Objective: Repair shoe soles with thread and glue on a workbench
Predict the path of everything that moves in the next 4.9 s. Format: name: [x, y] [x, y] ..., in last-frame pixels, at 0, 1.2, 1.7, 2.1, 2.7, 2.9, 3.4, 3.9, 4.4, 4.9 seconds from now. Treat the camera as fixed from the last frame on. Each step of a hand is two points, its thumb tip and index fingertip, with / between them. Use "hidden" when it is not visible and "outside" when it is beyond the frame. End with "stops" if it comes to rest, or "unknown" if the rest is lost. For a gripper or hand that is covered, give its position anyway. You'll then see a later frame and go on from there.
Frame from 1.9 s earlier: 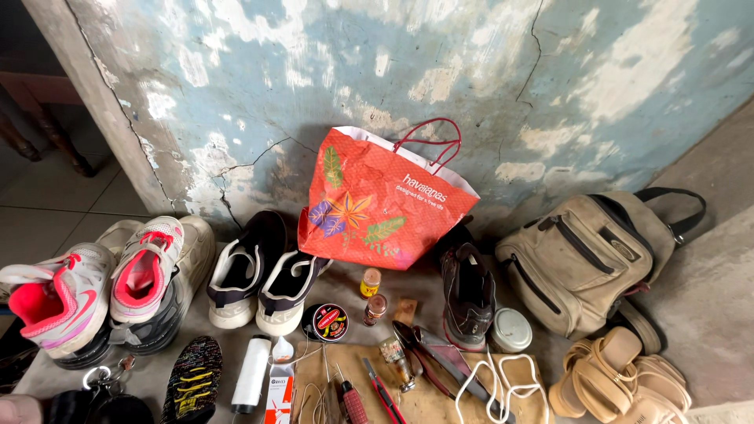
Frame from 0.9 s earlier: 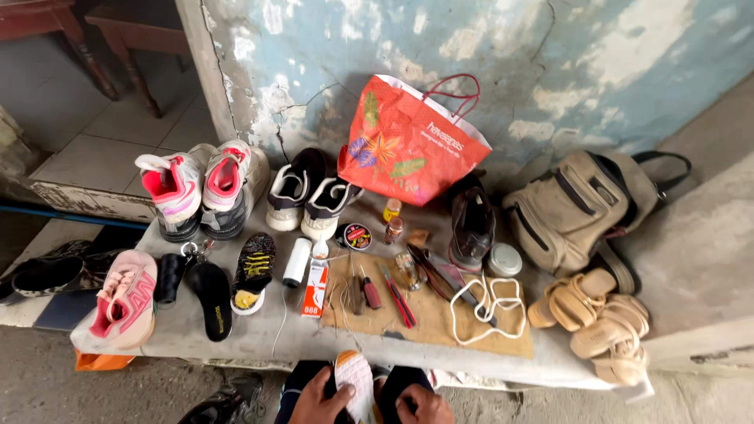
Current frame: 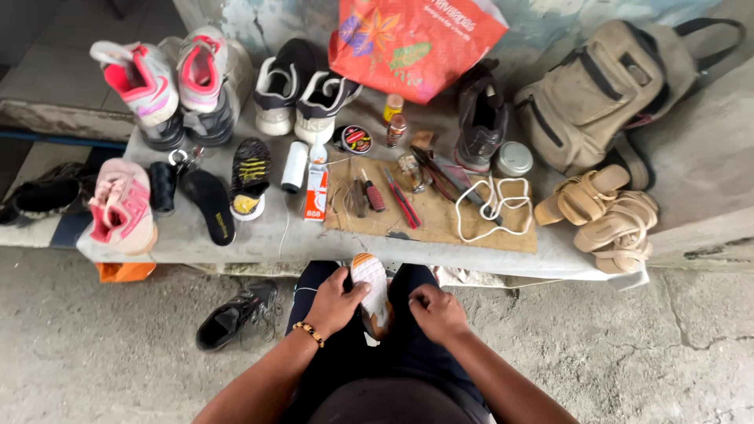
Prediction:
small black knit sneaker with yellow laces: [371, 296] [365, 282] stops
small white glue bottle: [317, 154] [317, 154] [311, 157] [384, 207] [394, 253] [388, 260] [383, 255] [381, 269] [396, 277] [402, 277]
small white glue cap: hidden hidden hidden [363, 185] [377, 233] [372, 248] [365, 252] [361, 246] [295, 221] [296, 225]
left hand: [370, 285]/[354, 286] [292, 159]/[290, 151] [303, 151]/[302, 148] [370, 196]/[376, 185] [388, 239]/[386, 237] [379, 252]/[378, 250] [395, 249]/[397, 237] [389, 238]/[403, 241] [308, 227]/[315, 225] [300, 233]/[295, 226]
right hand: [411, 302]/[412, 298] [393, 286]/[392, 281] [392, 286]/[390, 283] [383, 249]/[405, 207] [385, 264]/[392, 238] [384, 269]/[388, 248] [374, 289]/[375, 272] [367, 282]/[371, 265] [381, 282]/[384, 271] [394, 285]/[389, 268]

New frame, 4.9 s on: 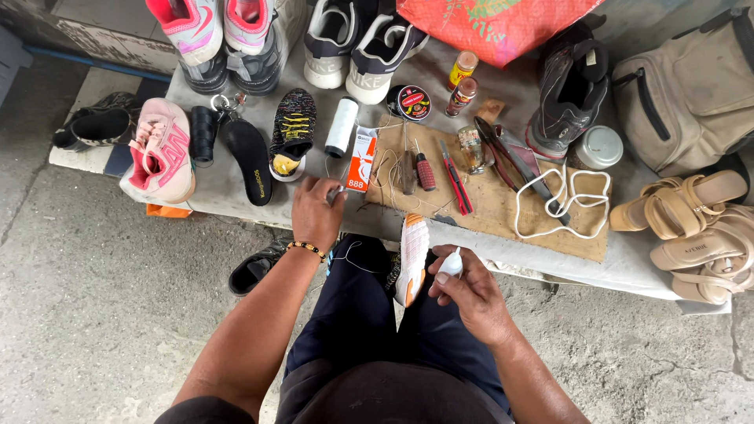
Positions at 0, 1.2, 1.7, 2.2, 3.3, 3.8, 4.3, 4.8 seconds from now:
small black knit sneaker with yellow laces: [410, 260] [430, 265] [430, 271] [426, 284] [426, 286] [425, 286] [421, 287] [418, 285]
small white glue bottle: [450, 266] [476, 274] [473, 285] [470, 286] [469, 286] [468, 287] [477, 243] [493, 191]
left hand: [343, 197]/[338, 189] [443, 279]/[428, 260] [443, 286]/[427, 263] [447, 287]/[430, 266] [449, 289]/[431, 265] [447, 288]/[430, 266] [437, 279]/[425, 259] [430, 286]/[417, 268]
right hand: [440, 274]/[437, 253] [466, 285]/[474, 254] [463, 294]/[466, 266] [463, 294]/[466, 268] [459, 293]/[463, 269] [461, 293]/[463, 271] [473, 253]/[480, 238] [487, 199]/[501, 187]

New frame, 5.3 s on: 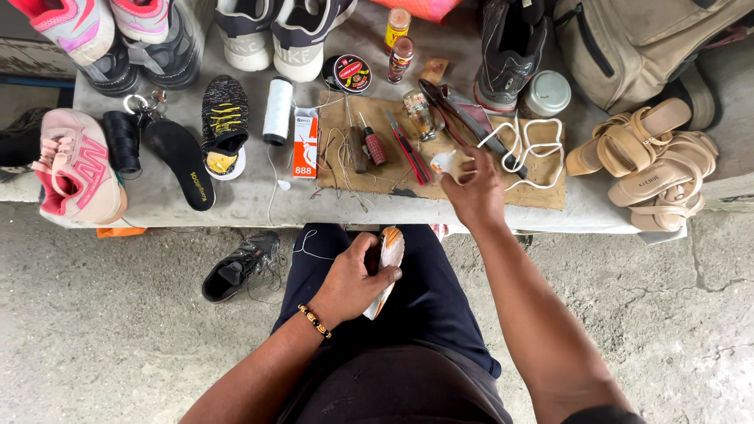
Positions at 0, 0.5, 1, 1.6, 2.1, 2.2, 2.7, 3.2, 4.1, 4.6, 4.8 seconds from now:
small black knit sneaker with yellow laces: [384, 269] [399, 286] [401, 287] [398, 288] [394, 302] [394, 302] [377, 297] [370, 292] [360, 291] stops
left hand: [396, 267]/[382, 251] [412, 289]/[403, 262] [412, 296]/[404, 269] [412, 303]/[402, 278] [406, 277]/[398, 288] [407, 277]/[396, 287] [371, 268]/[364, 283] [360, 261]/[356, 274] [340, 262]/[342, 274] [347, 258]/[349, 271] [346, 259]/[348, 270]
right hand: [444, 178]/[465, 151] [418, 261]/[409, 242] [414, 268]/[407, 249] [401, 269]/[405, 252] [404, 275]/[403, 252] [406, 275]/[403, 249] [429, 236]/[419, 227] [411, 254]/[409, 251] stops

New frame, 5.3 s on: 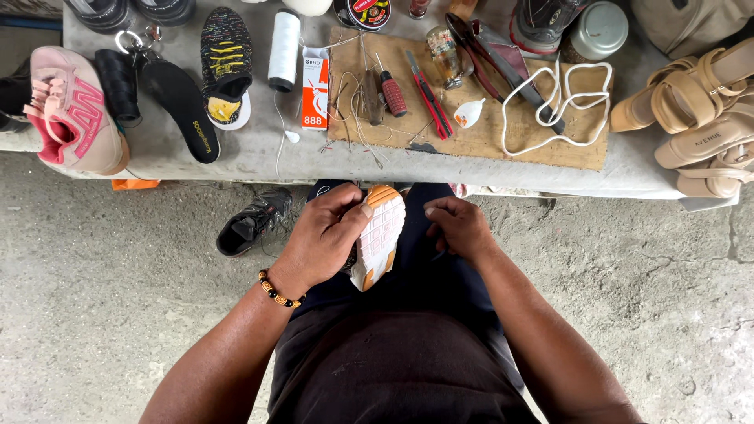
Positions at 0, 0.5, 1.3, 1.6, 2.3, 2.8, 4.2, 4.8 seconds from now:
small black knit sneaker with yellow laces: [376, 238] [377, 237] [383, 234] [387, 227] [392, 228] [391, 241] [392, 266] [395, 228]
left hand: [361, 207]/[362, 221] [364, 208]/[364, 221] [364, 199]/[363, 214] [364, 196]/[366, 210] [380, 200]/[375, 207] [389, 214]/[374, 203] [380, 219]/[400, 203] [358, 193]/[354, 173]
right hand: [429, 212]/[427, 210] [430, 212]/[426, 212] [416, 249]/[401, 216] [388, 295]/[415, 202] [396, 279]/[416, 204] [395, 283]/[401, 208] [419, 305]/[395, 238] [464, 231]/[431, 202]

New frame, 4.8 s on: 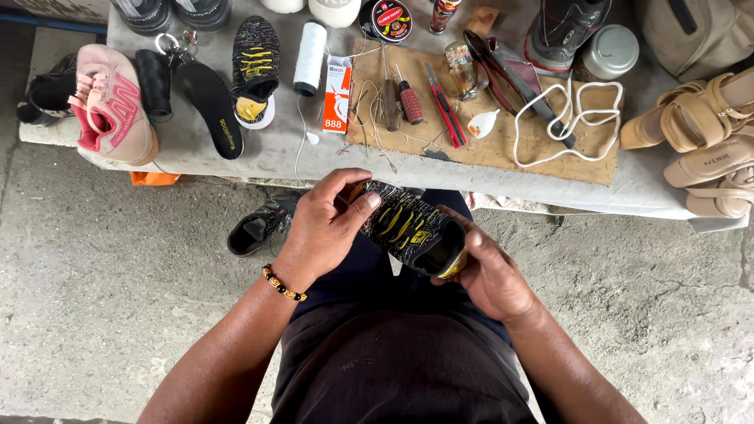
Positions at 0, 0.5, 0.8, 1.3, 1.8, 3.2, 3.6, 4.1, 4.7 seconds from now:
small black knit sneaker with yellow laces: [408, 230] [400, 244] [390, 252] [378, 250] [388, 248] [358, 204] [182, 113] [168, 104] [168, 104]
left hand: [374, 194]/[371, 175] [383, 208]/[385, 183] [372, 187]/[385, 198] [357, 186]/[370, 183] [372, 204]/[382, 198] [399, 242]/[387, 195] [208, 140]/[213, 139] [146, 113]/[144, 110] [227, 165]/[304, 125]
right hand: [475, 235]/[443, 208] [450, 258]/[428, 234] [426, 276]/[411, 250] [421, 274]/[407, 250] [425, 271]/[414, 240] [406, 253]/[404, 217] [428, 262]/[430, 239] [428, 258]/[428, 235] [398, 228]/[392, 211]

